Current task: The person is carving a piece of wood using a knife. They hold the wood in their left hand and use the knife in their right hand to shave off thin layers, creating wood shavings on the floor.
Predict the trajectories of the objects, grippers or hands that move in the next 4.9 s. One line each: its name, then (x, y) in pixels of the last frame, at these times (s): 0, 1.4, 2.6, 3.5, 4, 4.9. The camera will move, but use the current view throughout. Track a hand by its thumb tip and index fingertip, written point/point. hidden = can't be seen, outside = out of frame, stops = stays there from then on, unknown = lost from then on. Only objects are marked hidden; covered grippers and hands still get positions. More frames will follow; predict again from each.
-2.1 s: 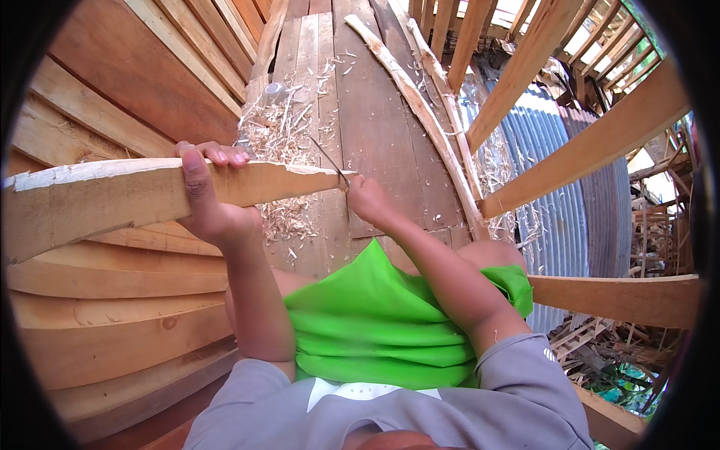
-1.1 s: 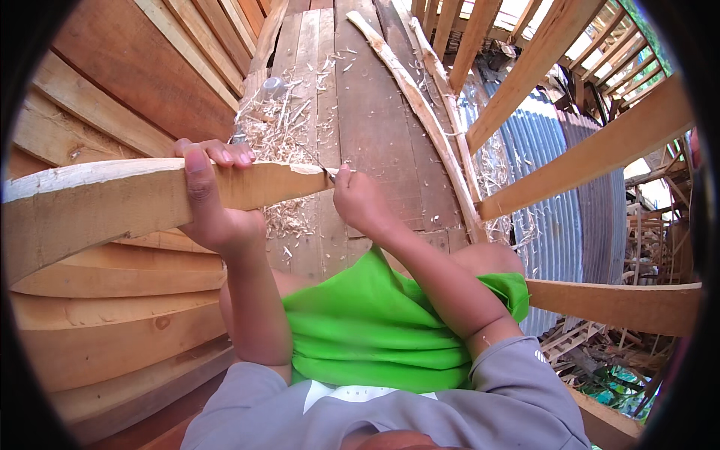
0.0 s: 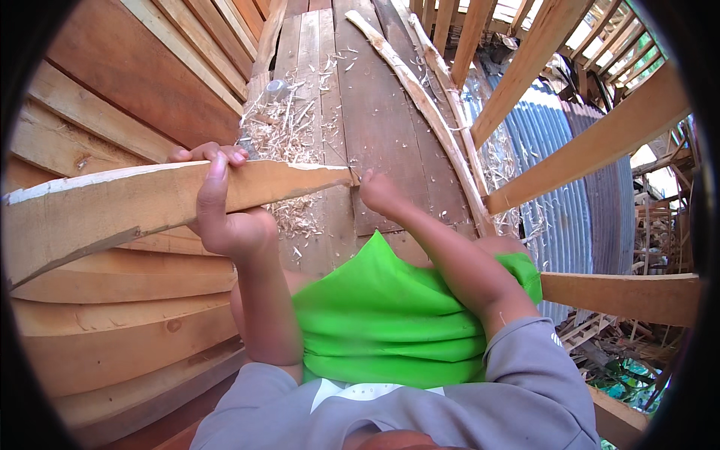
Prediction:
long tapered piece of wood: (174, 195) (172, 202) (167, 213) (165, 199) (163, 221) (165, 215)
carving knife: (354, 177) (361, 170) (374, 178) (362, 175) (314, 169) (357, 169)
left hand: (212, 162)/(198, 150) (244, 206)/(221, 178) (222, 215)/(202, 190) (214, 196)/(194, 168) (216, 224)/(195, 197) (221, 221)/(204, 198)
right hand: (362, 165)/(364, 191) (362, 167)/(366, 185) (379, 174)/(390, 192) (365, 166)/(371, 187) (348, 173)/(355, 188) (368, 173)/(376, 186)

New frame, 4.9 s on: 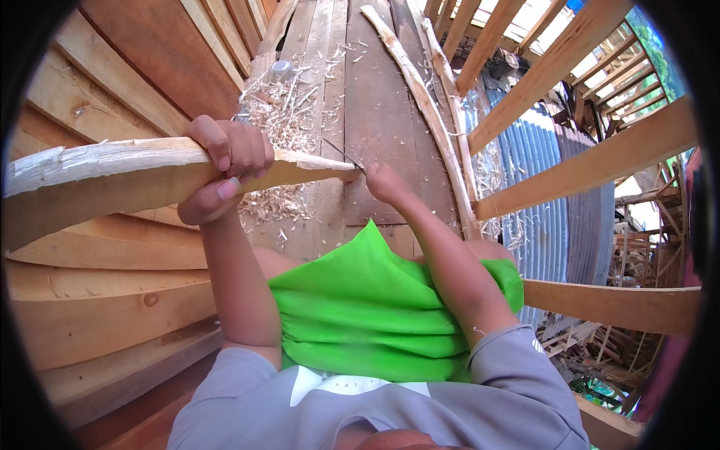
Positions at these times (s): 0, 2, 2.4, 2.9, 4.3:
long tapered piece of wood: (169, 172) (169, 108) (221, 114) (239, 116) (286, 115)
carving knife: (352, 161) (424, 130) (472, 117) (458, 107) (420, 125)
left hand: (228, 187)/(213, 161) (361, 188)/(354, 114) (220, 193)/(121, 89) (239, 152)/(170, 77) (366, 106)/(332, 85)
right hand: (363, 165)/(368, 180) (405, 140)/(397, 158) (443, 117)/(437, 125) (444, 114)/(436, 127) (423, 126)/(410, 141)

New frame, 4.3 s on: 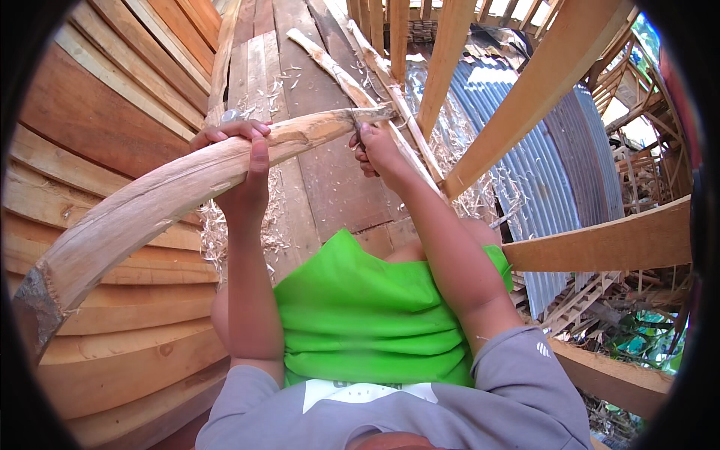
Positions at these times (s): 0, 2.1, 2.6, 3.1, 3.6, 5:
long tapered piece of wood: (197, 174) (165, 204) (172, 206) (171, 196) (166, 205) (189, 177)
carving knife: (357, 126) hidden hidden hidden (324, 116) (361, 115)
left hand: (260, 139)/(225, 134) (277, 139)/(239, 136) (276, 142)/(237, 136) (275, 140)/(236, 137) (277, 142)/(238, 137) (251, 175)/(204, 146)

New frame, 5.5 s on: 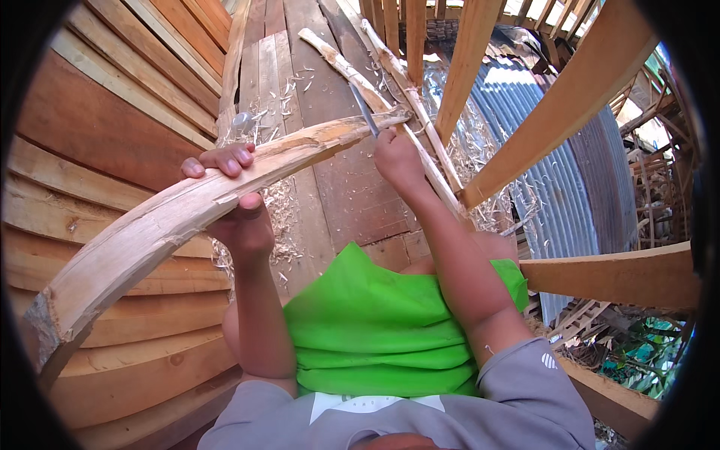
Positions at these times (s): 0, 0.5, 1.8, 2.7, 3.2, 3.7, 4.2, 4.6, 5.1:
carving knife: (370, 121) (369, 122) (369, 119) (376, 117) (371, 115) (375, 117) (365, 116) (333, 125) (348, 119)
right hand: (389, 125)/(384, 154) (389, 132)/(381, 161) (374, 139)/(377, 158) (378, 135)/(379, 155) (377, 135)/(378, 158) (381, 136)/(382, 161) (371, 134)/(375, 162) (355, 139)/(359, 162) (362, 133)/(371, 160)

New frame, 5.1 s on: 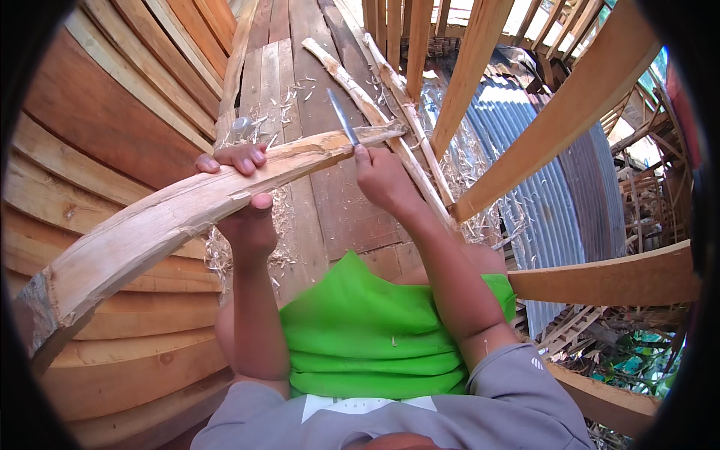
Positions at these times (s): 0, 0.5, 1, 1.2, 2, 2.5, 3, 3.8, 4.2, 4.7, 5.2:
carving knife: (350, 130) (373, 130) (371, 132) (382, 132) (354, 133) (374, 128) (375, 130) (366, 130) (359, 127) (353, 131) (352, 135)

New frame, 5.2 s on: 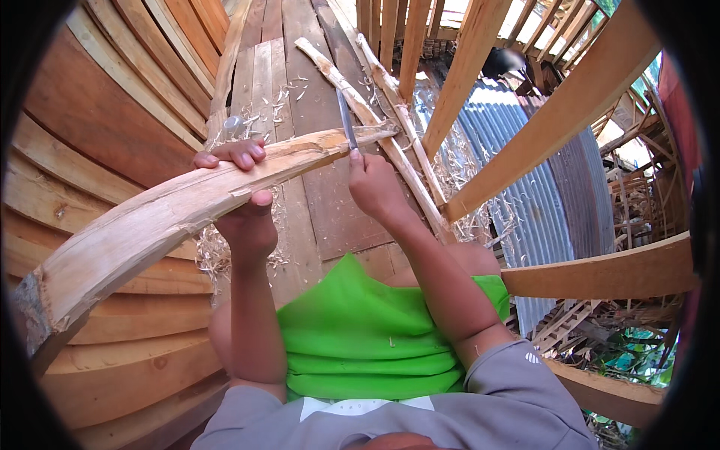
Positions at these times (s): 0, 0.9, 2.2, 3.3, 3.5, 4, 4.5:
carving knife: (350, 133) (355, 128) (361, 127) (321, 138) (352, 130) (371, 126) (374, 129)
right hand: (357, 151)/(361, 176) (365, 149)/(367, 171) (366, 145)/(366, 168) (342, 152)/(354, 179) (361, 148)/(371, 172) (374, 143)/(377, 165) (375, 145)/(377, 166)

